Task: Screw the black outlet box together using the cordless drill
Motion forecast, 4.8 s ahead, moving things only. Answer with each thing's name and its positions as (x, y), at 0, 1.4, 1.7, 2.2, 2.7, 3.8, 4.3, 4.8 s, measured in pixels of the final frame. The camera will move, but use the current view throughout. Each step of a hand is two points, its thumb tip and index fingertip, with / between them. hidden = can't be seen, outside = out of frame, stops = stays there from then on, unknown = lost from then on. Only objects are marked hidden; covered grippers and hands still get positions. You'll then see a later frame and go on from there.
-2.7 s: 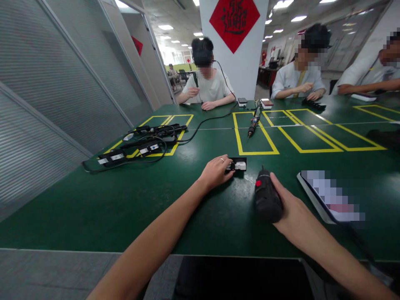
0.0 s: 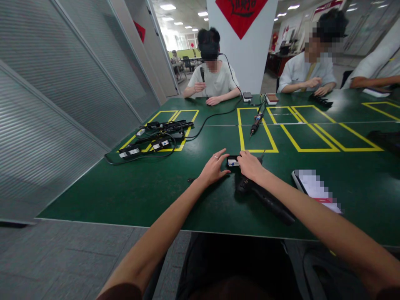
black outlet box: (234, 161) (236, 162) (233, 161) (180, 187) (188, 190) (188, 190) (192, 184) (193, 189)
white socket module: (233, 163) (235, 161) (231, 158) (237, 156) (202, 188) (170, 183) (169, 185) (166, 189)
left hand: (229, 172)/(230, 156) (237, 172)/(239, 154) (231, 168)/(228, 147) (183, 192)/(175, 178) (205, 192)/(199, 172) (175, 183)/(167, 187) (182, 190)/(167, 188) (166, 187)/(167, 192)
right hand: (238, 165)/(237, 160) (237, 165)/(236, 160) (235, 161)/(233, 155) (242, 157)/(240, 153) (215, 184)/(207, 182) (206, 193)/(203, 183) (190, 176)/(192, 169) (182, 183)/(183, 180)

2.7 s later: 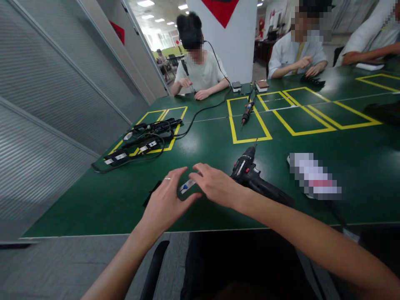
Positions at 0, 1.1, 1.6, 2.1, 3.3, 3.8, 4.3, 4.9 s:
black outlet box: (152, 194) (152, 194) (167, 182) (170, 187) (167, 184) (170, 181) (169, 181) (168, 179)
white socket module: (188, 185) (158, 184) (157, 186) (155, 191) (151, 195) (152, 194) stops
left hand: (192, 189)/(184, 169) (162, 184)/(155, 189) (171, 190)/(156, 190) (153, 189)/(156, 194) (145, 193)/(144, 195) unknown
right hand: (202, 179)/(193, 178) (197, 190)/(193, 179) (179, 175)/(181, 167) (172, 182)/(173, 180) (154, 196)/(152, 193) (155, 195)/(151, 193) (154, 190)/(154, 189) (156, 191)/(162, 176)

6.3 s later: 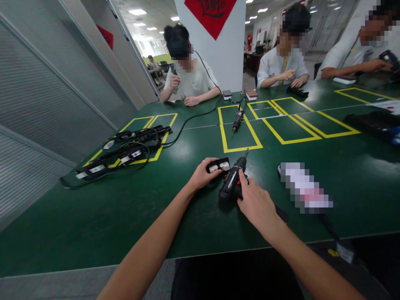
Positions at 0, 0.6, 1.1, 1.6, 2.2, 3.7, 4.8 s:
black cordless drill: (234, 180) (297, 218) (294, 223) (291, 225) (289, 225) (286, 228) (286, 227)
black outlet box: (217, 166) (223, 170) stops
white socket module: (219, 167) (223, 173) stops
left hand: (221, 171)/(220, 160) (225, 179)/(224, 160) stops
right hand: (243, 197)/(240, 171) (287, 227)/(273, 217) (285, 236)/(273, 225) (279, 237)/(270, 229) (278, 236)/(267, 230) (277, 239)/(267, 230) (274, 237)/(266, 230)

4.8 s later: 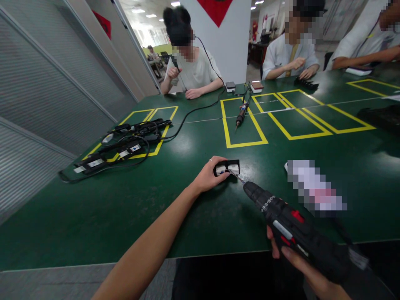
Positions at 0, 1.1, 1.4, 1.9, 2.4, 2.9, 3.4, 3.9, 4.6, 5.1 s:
right hand: (282, 241)/(273, 233) (281, 242)/(272, 233) (281, 242)/(272, 232) (280, 241)/(273, 231) (281, 241)/(271, 233) (280, 242)/(273, 228) (280, 240)/(271, 230) (280, 241)/(273, 225) (279, 240)/(277, 207) (278, 239)/(276, 206)

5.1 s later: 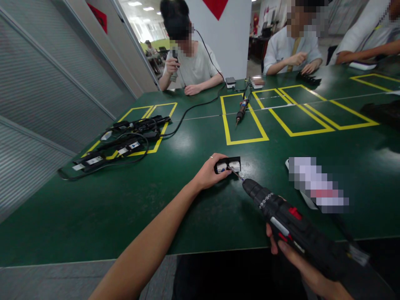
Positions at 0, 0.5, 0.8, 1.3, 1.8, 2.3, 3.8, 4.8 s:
right hand: (278, 236)/(277, 203) (277, 237)/(274, 212) (278, 236)/(272, 223) (277, 237)/(270, 232) (277, 236)/(270, 231) (276, 236)/(270, 231) (276, 237)/(271, 225) (277, 238)/(274, 213)

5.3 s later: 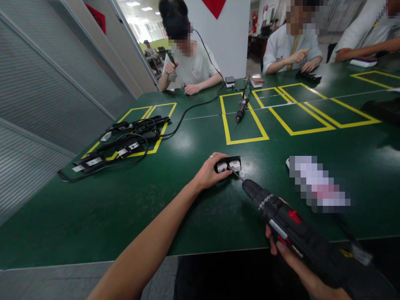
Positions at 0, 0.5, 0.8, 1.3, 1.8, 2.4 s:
right hand: (276, 239)/(274, 230) (276, 239)/(271, 231) (276, 239)/(271, 233) (275, 240)/(273, 229) (276, 241)/(278, 207) (275, 240)/(277, 206)

